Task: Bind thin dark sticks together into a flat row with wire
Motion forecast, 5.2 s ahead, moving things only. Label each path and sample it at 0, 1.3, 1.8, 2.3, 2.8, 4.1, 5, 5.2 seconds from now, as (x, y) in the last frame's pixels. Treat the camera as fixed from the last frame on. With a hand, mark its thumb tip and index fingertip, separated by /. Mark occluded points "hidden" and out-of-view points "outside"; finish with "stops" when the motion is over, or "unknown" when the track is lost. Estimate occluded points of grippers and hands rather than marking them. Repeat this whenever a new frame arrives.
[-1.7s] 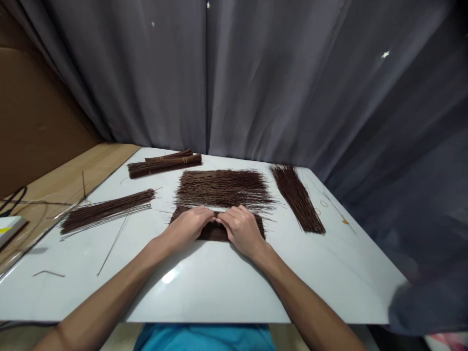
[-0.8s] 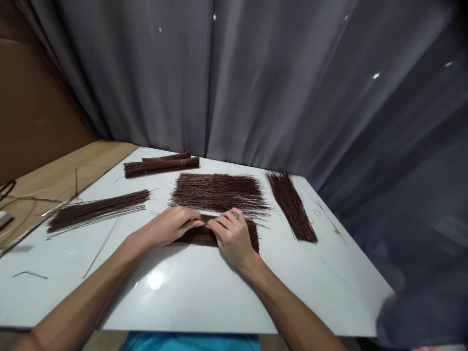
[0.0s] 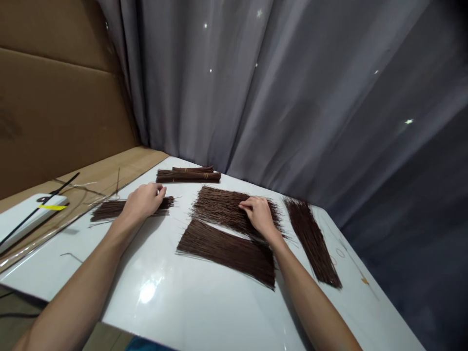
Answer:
thin brown wire: hidden (163, 215) (223, 208) (184, 172) (225, 218) (240, 277) stops
left hand: (167, 189)/(162, 194) (170, 214)/(160, 218) (222, 204)/(215, 210) (179, 171)/(182, 179) (218, 207)/(212, 215) (227, 238)/(225, 241) (228, 237)/(225, 239) (228, 234)/(226, 240)
right hand: (241, 205)/(239, 206) (236, 245)/(233, 250) (248, 235)/(242, 232) (238, 234)/(236, 237) (240, 228)/(235, 225) (227, 243)/(224, 243) stops

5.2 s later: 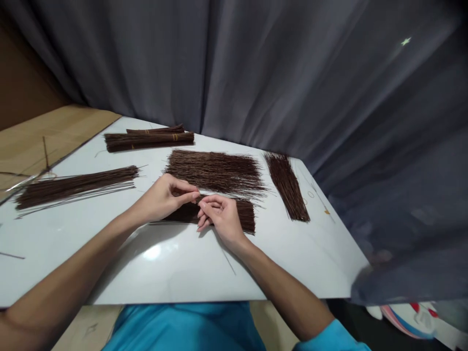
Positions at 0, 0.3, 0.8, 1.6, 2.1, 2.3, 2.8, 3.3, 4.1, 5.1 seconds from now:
thin brown wire: (214, 234) (201, 200) (200, 209) (203, 219) (203, 200) (209, 208) (212, 218) (207, 198) (207, 203) (232, 168)
left hand: (201, 196)/(200, 203) (199, 202)/(201, 210) (198, 213)/(187, 224) (200, 221)/(191, 231) (201, 199)/(202, 206) (204, 208)/(204, 219) (212, 222)/(211, 230) (208, 195)/(207, 201) (200, 204)/(201, 211) (151, 176)/(153, 176)
right hand: (199, 202)/(200, 206) (203, 207)/(200, 212) (199, 201)/(198, 207) (206, 212)/(208, 219) (207, 203)/(202, 212) (216, 210)/(215, 218) (212, 218)/(212, 226) (213, 198)/(208, 205) (213, 204)/(221, 210) (235, 166)/(235, 168)

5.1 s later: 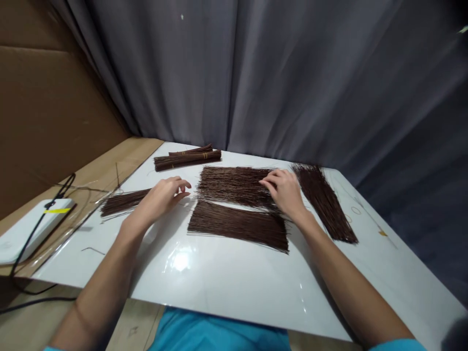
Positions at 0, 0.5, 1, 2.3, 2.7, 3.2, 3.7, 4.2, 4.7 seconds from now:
thin brown wire: hidden (158, 204) hidden (246, 238) (243, 242) (247, 242) stops
left hand: (189, 191)/(191, 190) (156, 204)/(157, 207) unknown
right hand: (263, 180)/(263, 182) (246, 218)/(246, 220) (249, 213)/(246, 217) (240, 225)/(232, 211) (237, 231)/(228, 215) (235, 220)/(229, 213) (234, 221)/(228, 216) (234, 222)/(227, 210) (234, 223)/(226, 214)

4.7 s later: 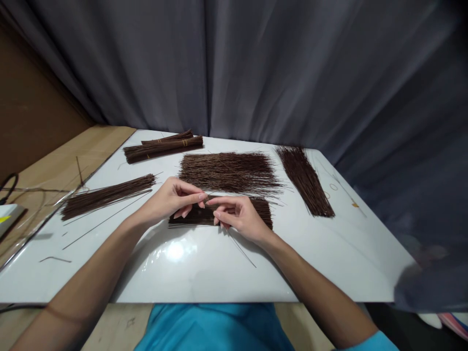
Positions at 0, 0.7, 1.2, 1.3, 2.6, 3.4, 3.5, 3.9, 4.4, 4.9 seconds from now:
thin brown wire: (229, 232) (227, 234) (209, 205) (208, 203) (208, 199) (210, 204) (213, 212) (207, 196) (205, 197) (211, 196)
left hand: (206, 196)/(204, 205) (207, 197)/(205, 207) (206, 194)/(202, 206) (205, 193)/(202, 205) (207, 205)/(201, 218) (205, 207)/(202, 219) (206, 213)/(201, 225) (203, 197)/(206, 207) (200, 191)/(203, 204) (207, 198)/(214, 204)
right hand: (214, 212)/(206, 204) (211, 213)/(205, 204) (210, 207)/(211, 209) (210, 206)/(210, 208) (215, 196)/(213, 200) (219, 191)/(218, 197) (218, 192)/(217, 198) (217, 203)/(217, 206) (210, 199)/(212, 204) (218, 195)/(216, 198)

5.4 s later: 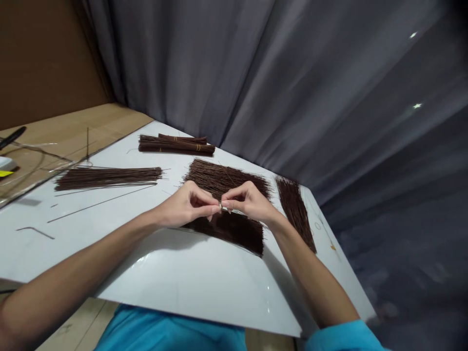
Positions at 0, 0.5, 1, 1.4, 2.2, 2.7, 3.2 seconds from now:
left hand: (220, 211)/(211, 220) (220, 204)/(219, 212) (219, 206)/(220, 214) (223, 202)/(216, 211) (216, 210)/(215, 214) (212, 211)/(212, 216) (216, 216)/(217, 220)
right hand: (219, 203)/(222, 211) (227, 212)/(224, 214) (230, 209)/(226, 213) (232, 211)/(227, 214) (234, 215)/(225, 215) (232, 211)/(233, 212) (235, 210)/(240, 214)

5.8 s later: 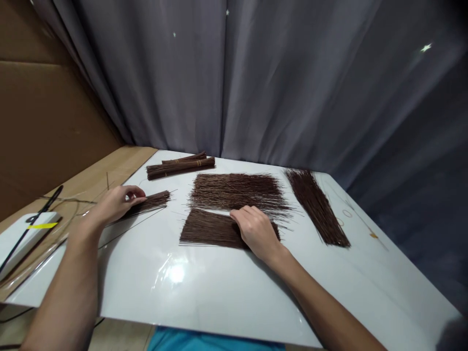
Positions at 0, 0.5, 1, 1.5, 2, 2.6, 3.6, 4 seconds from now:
thin brown wire: (139, 198) (137, 189) (185, 174) (202, 195) (198, 194) (238, 249) (237, 269) (239, 271)
left hand: (150, 196)/(143, 198) (141, 187)/(141, 187) (185, 177)/(187, 173) (205, 193)/(200, 205) (197, 187)/(198, 197) (213, 208)/(217, 209) (219, 224)/(217, 230) (219, 223)/(215, 233)
right hand: (239, 217)/(233, 219) (226, 235)/(227, 234) (232, 226)/(231, 231) (231, 226)/(229, 231) (248, 189)/(242, 178) (225, 228)/(217, 220) (218, 233)/(219, 233) (218, 233)/(219, 233)

